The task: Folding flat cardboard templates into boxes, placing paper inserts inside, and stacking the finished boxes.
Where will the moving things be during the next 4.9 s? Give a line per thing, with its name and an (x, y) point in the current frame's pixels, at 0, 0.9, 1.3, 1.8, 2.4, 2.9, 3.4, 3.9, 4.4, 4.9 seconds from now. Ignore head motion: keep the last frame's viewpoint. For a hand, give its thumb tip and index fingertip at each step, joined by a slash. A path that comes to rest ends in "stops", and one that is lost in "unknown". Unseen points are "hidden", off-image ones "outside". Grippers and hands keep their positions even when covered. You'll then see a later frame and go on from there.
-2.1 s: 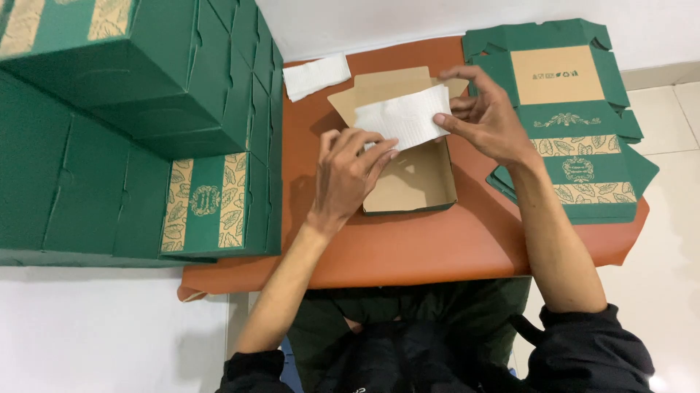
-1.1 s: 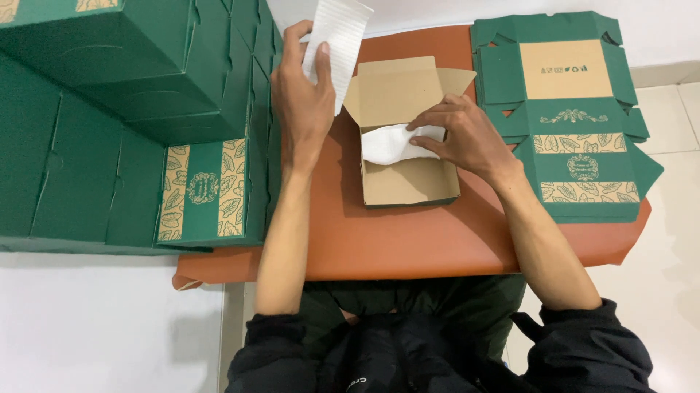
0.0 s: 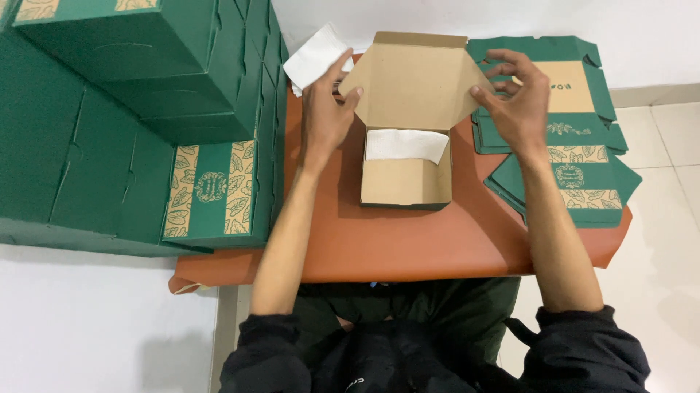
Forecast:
green cardboard box with leaf pattern: (407, 158) (410, 167) (409, 167) (409, 166) (407, 168) (408, 167) (408, 167) (408, 168) (407, 167) (375, 175)
left hand: (360, 90)/(349, 48) (359, 177)/(366, 147) (361, 187)/(368, 158) (360, 191)/(368, 158) (379, 212)/(383, 168) (380, 199)/(390, 175) (394, 215)/(404, 185) (389, 206)/(402, 188) (383, 211)/(393, 181) (364, 245)/(364, 224)
right hand: (473, 88)/(488, 54) (446, 172)/(447, 147) (443, 178)/(446, 151) (441, 179)/(448, 150) (437, 201)/(435, 162) (433, 196)/(433, 161) (419, 212)/(412, 184) (418, 205)/(410, 191) (422, 206)/(412, 190) (414, 196)/(401, 177)

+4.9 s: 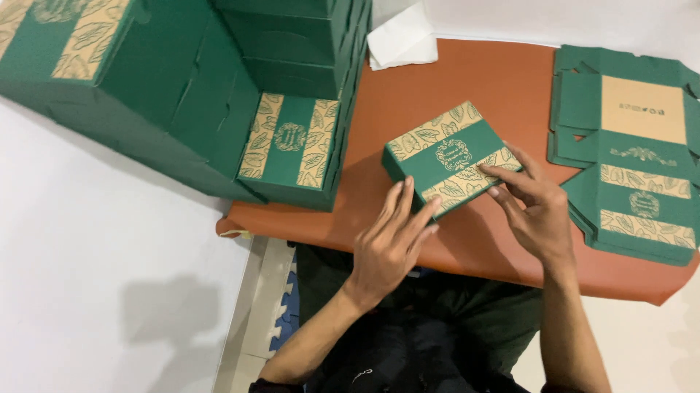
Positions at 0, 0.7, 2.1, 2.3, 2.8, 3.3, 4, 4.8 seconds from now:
green cardboard box with leaf pattern: (452, 158) (281, 114) (296, 134) stops
flat green and brown cardboard template: (643, 156) (643, 156) (643, 156) (643, 156) (643, 156) (655, 155) (652, 142) outside
left hand: (435, 222)/(445, 200) (340, 182)/(305, 171) (554, 149)/(554, 131) (595, 139)/(574, 110) (584, 126)/(574, 108) (569, 133)/(575, 111) (568, 134)/(573, 115) (550, 73)/(586, 72)
right hand: (490, 186)/(484, 164) (337, 116)/(350, 62) (679, 138)/outside outside (637, 137)/(661, 128) (582, 162)/(591, 142) (607, 146)/(613, 140) outside

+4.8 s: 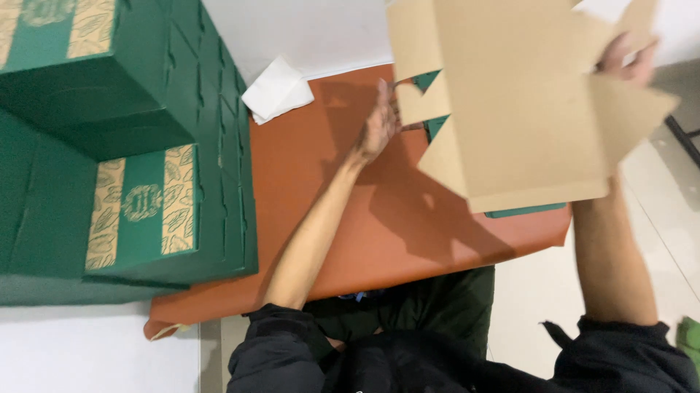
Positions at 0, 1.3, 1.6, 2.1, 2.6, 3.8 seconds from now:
flat green and brown cardboard template: (520, 76) (366, 158) stops
left hand: (382, 81)/(414, 74) (330, 158)/(297, 128) (331, 158)/(298, 128) (327, 159)/(289, 128) (331, 196)/(323, 187) (334, 220)/(340, 208)
right hand: (603, 56)/(611, 55) (406, 193)/(395, 186) (398, 201)/(392, 199) (394, 211)/(393, 198) (395, 213)/(397, 204) (420, 209)/(407, 196)

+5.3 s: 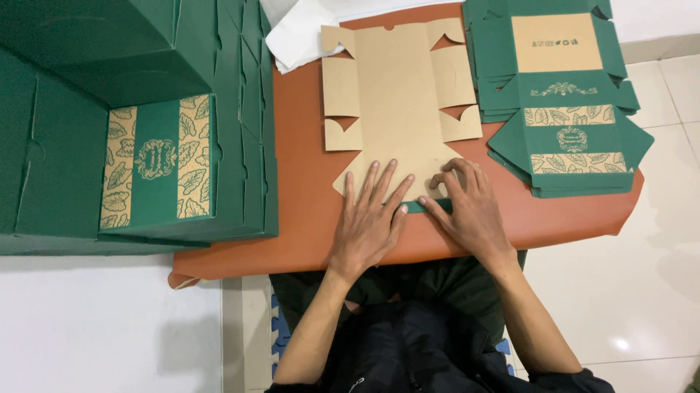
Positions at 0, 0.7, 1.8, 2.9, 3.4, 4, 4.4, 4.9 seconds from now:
flat green and brown cardboard template: (400, 126) (395, 133) (399, 137) (398, 137) (398, 135) (400, 137) (400, 136) (399, 171)
left hand: (403, 208)/(414, 176) (410, 219)/(413, 188) (350, 171)/(325, 142) (405, 172)/(386, 150) (374, 161)/(368, 115) (346, 171)/(333, 158) (401, 244)/(398, 220) (400, 203)/(395, 190)
right hand: (421, 199)/(435, 186) (461, 142)/(461, 117) (396, 116)/(406, 120) (386, 136)/(403, 123) (397, 131)/(402, 122) (453, 133)/(458, 127) (442, 154)/(437, 128) (493, 207)/(442, 183)

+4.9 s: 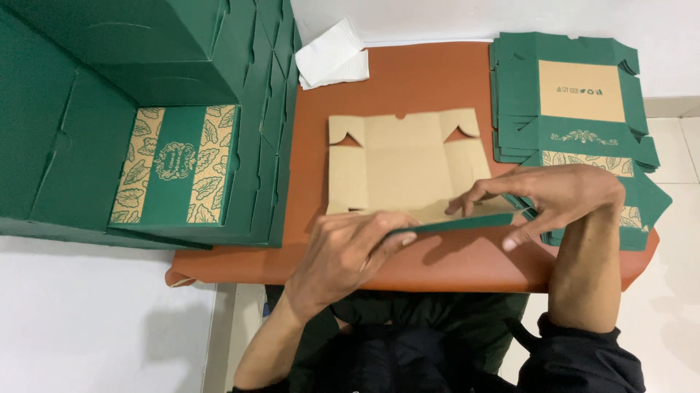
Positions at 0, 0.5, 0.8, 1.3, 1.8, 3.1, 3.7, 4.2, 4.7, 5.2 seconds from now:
flat green and brown cardboard template: (413, 202) (420, 186) (411, 180) (406, 181) (405, 182) (410, 173) (408, 168) stops
left hand: (413, 237)/(409, 223) (420, 185)/(386, 120) (405, 198)/(400, 158) (402, 197)/(397, 164) (396, 194)/(392, 161) (384, 160)/(346, 93) (364, 166)/(377, 155) (343, 203)/(381, 173) (413, 197)/(402, 161) (423, 203)/(408, 164)
right hand: (505, 250)/(454, 218) (458, 144)/(457, 145) (447, 147)/(461, 119) (404, 152)/(405, 124) (396, 172)/(400, 129) (434, 154)/(467, 73) (440, 182)/(426, 157) (454, 148)/(419, 174) (419, 174)/(425, 172) (409, 160)/(404, 147)

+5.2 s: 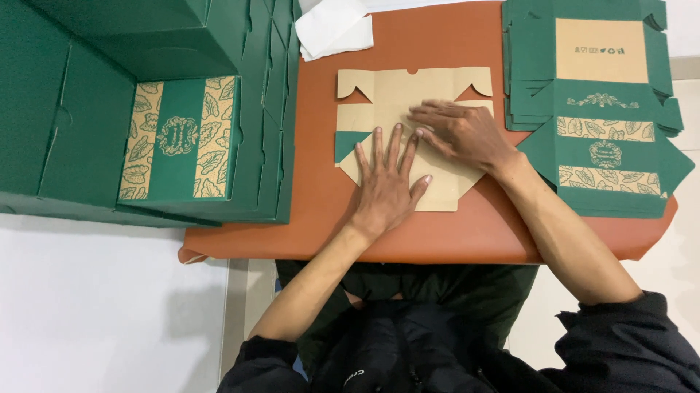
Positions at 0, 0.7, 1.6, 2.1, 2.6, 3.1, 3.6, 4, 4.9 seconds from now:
flat green and brown cardboard template: (413, 136) (417, 165) (427, 174) (433, 155) (424, 135) stops
left hand: (430, 176)/(415, 137) (405, 218)/(410, 171) (435, 223)/(384, 163) (371, 141)/(418, 113) (367, 104)/(390, 78) (408, 208)/(407, 170) (407, 208)/(405, 173) (409, 210)/(408, 173) (370, 202)/(358, 171)
right hand: (416, 132)/(410, 119) (416, 133)/(403, 107) (420, 149)/(439, 141) (439, 123)/(455, 103) (451, 90)/(460, 83) (456, 90)/(464, 66) (482, 208)/(504, 176) (451, 210)/(447, 200) (441, 214)/(446, 208)

